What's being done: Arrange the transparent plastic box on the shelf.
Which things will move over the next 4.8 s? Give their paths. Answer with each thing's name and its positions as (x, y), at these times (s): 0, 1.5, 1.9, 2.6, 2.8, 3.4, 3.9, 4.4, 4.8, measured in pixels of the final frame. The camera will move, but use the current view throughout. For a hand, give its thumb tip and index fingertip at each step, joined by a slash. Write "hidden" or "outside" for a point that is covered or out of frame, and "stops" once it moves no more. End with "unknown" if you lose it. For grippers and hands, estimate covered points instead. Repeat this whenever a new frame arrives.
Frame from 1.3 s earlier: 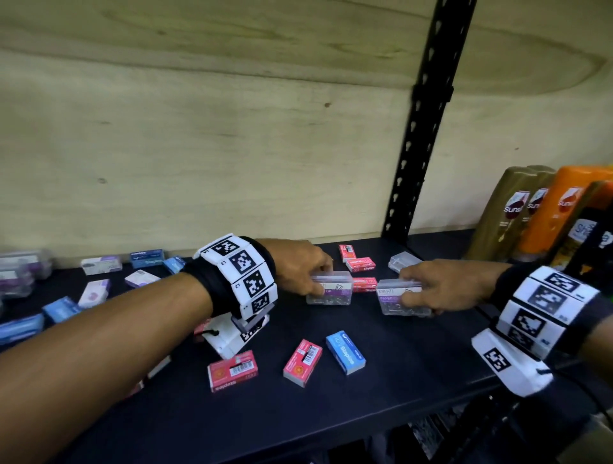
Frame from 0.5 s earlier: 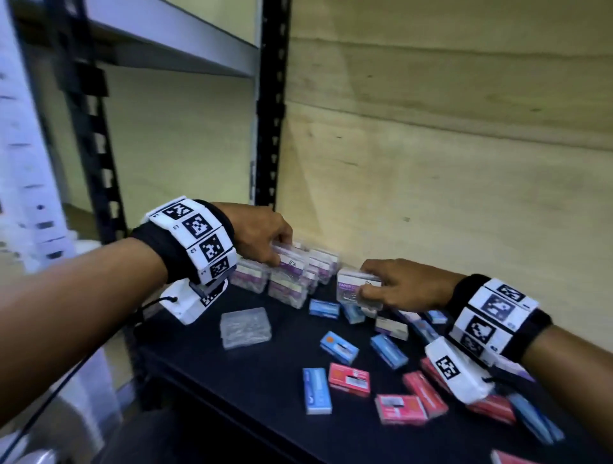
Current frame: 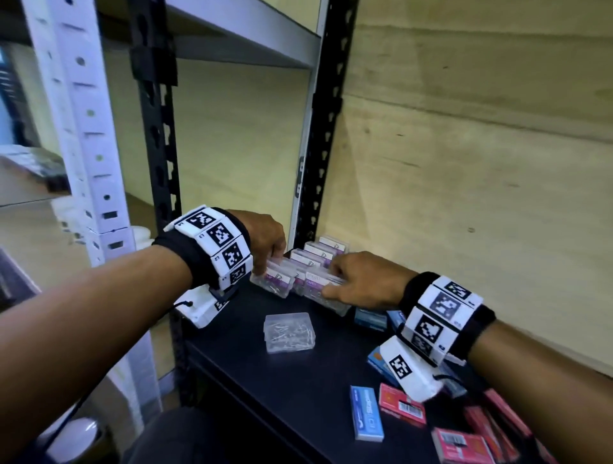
transparent plastic box with purple label: (324, 289) (318, 303) stops
transparent plastic box with purple label: hidden hidden hidden outside outside outside outside (442, 337) (377, 321)
left hand: (263, 273)/(277, 259) (367, 287)/(368, 270) (599, 395)/(578, 371) outside outside outside (540, 384)/(522, 356) (315, 295)/(330, 297) (283, 362)/(288, 321)
right hand: (319, 289)/(334, 282) (402, 316)/(411, 298) outside outside outside outside outside (433, 330)/(429, 327) (368, 318)/(365, 307)

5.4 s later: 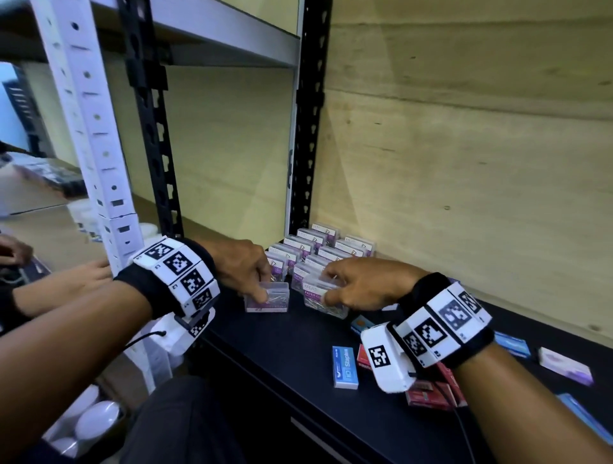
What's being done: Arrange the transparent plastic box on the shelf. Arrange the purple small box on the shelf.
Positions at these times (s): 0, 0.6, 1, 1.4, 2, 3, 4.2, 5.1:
transparent plastic box with purple label: (324, 296) (306, 314) (308, 313) (308, 313) (307, 313) (293, 299) (299, 308) (299, 308)
transparent plastic box with purple label: (268, 298) (257, 289) (262, 277) (252, 281) (251, 286) (256, 281) hidden (258, 266)
small purple and white box: (426, 298) (426, 298) (426, 298) (426, 298) (426, 298) (426, 298) (426, 298) (413, 290)
left hand: (266, 299)/(263, 296) (253, 298)/(274, 281) (257, 274)/(291, 261) (242, 281)/(262, 261) (240, 282)/(261, 263) (253, 277)/(271, 268) (353, 262)/(352, 253) (412, 300)/(397, 283)
right hand: (319, 299)/(319, 281) (304, 318)/(310, 302) (302, 317)/(313, 301) (305, 313)/(310, 302) (309, 310)/(304, 295) (304, 292)/(295, 283) (419, 288)/(417, 279) (439, 307)/(466, 297)

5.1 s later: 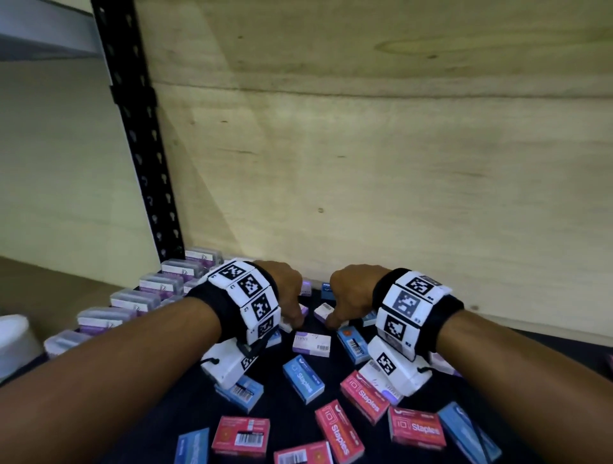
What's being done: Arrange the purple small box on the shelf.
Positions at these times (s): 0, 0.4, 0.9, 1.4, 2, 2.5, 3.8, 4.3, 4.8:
small purple and white box: (300, 312) (373, 288) (464, 328) (451, 327) (451, 327) (451, 327) (451, 327) (451, 327) hidden
small purple and white box: (325, 313) (420, 298) (508, 330) (515, 337) hidden hidden (505, 332) hidden hidden
small purple and white box: (306, 287) (306, 287) (306, 287) (303, 287) (301, 287) (347, 288) (471, 347) (465, 347) hidden
small purple and white box: (443, 364) (443, 364) (443, 364) (443, 364) (454, 363) (482, 354) (525, 358) (535, 360) hidden
left hand: (300, 323)/(279, 309) (372, 301)/(348, 280) (460, 337)/(444, 312) (417, 310)/(402, 293) (298, 285)/(299, 271) (347, 285)/(340, 277) (465, 362)/(447, 336) (382, 298)/(368, 280) (297, 294)/(294, 276)
right hand: (330, 325)/(352, 309) (426, 310)/(447, 301) (513, 340)/(520, 329) (488, 330)/(494, 320) (427, 367)/(430, 342) (476, 368)/(478, 344) (531, 376)/(523, 348) (469, 331)/(472, 320) (361, 318)/(389, 308)

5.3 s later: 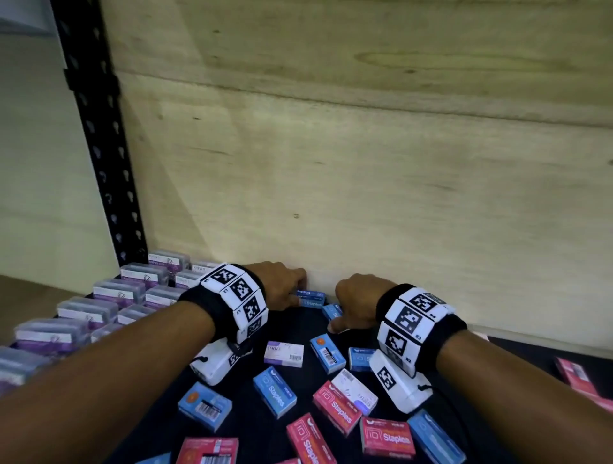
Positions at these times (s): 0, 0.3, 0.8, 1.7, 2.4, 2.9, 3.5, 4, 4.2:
small blue staples box: (309, 299) (311, 300) (278, 301) stops
small blue staples box: (332, 312) (333, 314) (330, 311) (316, 302) stops
small blue staples box: (240, 344) (240, 344) (240, 344) (240, 344) (240, 344) (240, 344) (245, 340) (262, 317) (269, 311)
small blue staples box: (328, 353) (328, 353) (328, 353) (328, 353) (328, 353) (328, 353) (320, 348) (327, 328) (326, 324)
left hand: (303, 301)/(300, 287) (304, 297)/(306, 289) (270, 291)/(275, 286) (277, 295)/(277, 284) (274, 307)/(271, 280) (235, 291)/(249, 289) (233, 344)/(247, 321) (258, 317)/(262, 303) (265, 311)/(268, 298)
right hand: (329, 327)/(356, 314) (337, 327)/(354, 315) (340, 311)/(342, 299) (322, 305)/(329, 289) (323, 313)/(334, 291) (335, 325)/(360, 317) (322, 367)/(354, 349) (336, 321)/(349, 327) (335, 316)/(342, 319)

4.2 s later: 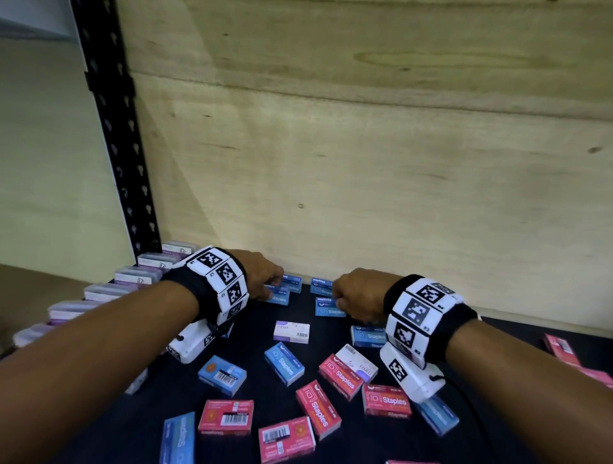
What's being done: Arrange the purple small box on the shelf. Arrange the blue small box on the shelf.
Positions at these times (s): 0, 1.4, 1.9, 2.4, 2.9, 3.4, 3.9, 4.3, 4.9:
small purple and white box: (291, 332) (291, 332) (291, 332) (360, 312) (491, 312) (505, 328) (514, 333) hidden hidden
small blue staples box: (329, 307) (319, 298) hidden hidden hidden hidden hidden hidden (319, 299)
left hand: (273, 294)/(275, 283) (279, 301)/(275, 275) (270, 315)/(273, 297) (296, 321)/(302, 315) (310, 343)/(325, 324) (314, 339)/(323, 318) (325, 345)/(326, 325) (308, 346)/(318, 334) (277, 368)/(297, 347)
right hand: (338, 298)/(344, 302) (321, 296)/(334, 281) (305, 335)/(310, 313) (375, 325)/(377, 305) (505, 325)/(507, 313) (517, 339)/(526, 328) (492, 326)/(494, 316) (390, 368)/(389, 350) (413, 416)/(441, 390)

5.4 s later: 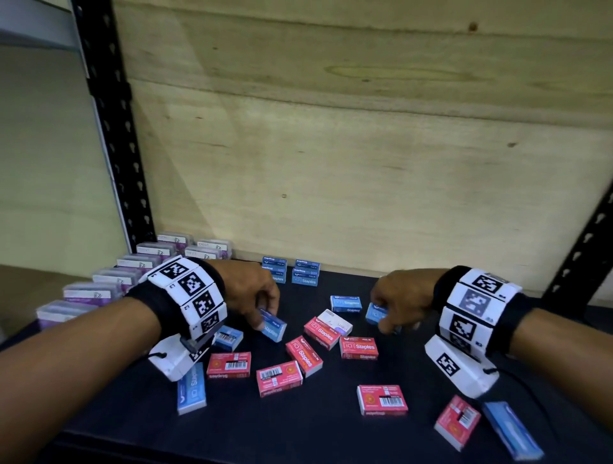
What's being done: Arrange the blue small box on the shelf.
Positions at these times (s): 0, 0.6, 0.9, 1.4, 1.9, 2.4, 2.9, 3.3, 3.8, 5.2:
small blue staples box: (272, 326) (255, 284) (259, 284) (266, 281) (268, 281) (268, 281) (268, 281) (268, 281) (268, 281) hidden
small blue staples box: (379, 315) (309, 287) stops
small blue staples box: (217, 297) (217, 297) (217, 297) (217, 297) (217, 297) (218, 299) (226, 299) (245, 296) (257, 295) hidden
small blue staples box: (346, 303) (346, 303) (346, 303) (346, 303) (346, 303) (342, 303) (343, 302) (323, 296) (299, 298) hidden
left hand: (263, 327)/(273, 316) (248, 285)/(254, 275) (254, 285)/(259, 274) (260, 284)/(266, 273) (215, 286)/(224, 277) (213, 303)/(218, 289) (222, 302)/(234, 292) (243, 297)/(255, 289) (254, 297)/(262, 287) (340, 346)/(298, 322)
right hand: (378, 329)/(388, 319) (316, 287)/(321, 282) (308, 288)/(312, 280) (308, 289)/(312, 279) (330, 289)/(333, 281) (347, 307)/(351, 298) (348, 307)/(347, 298) (329, 298)/(326, 288) (306, 299)/(304, 289) (351, 332)/(319, 309)

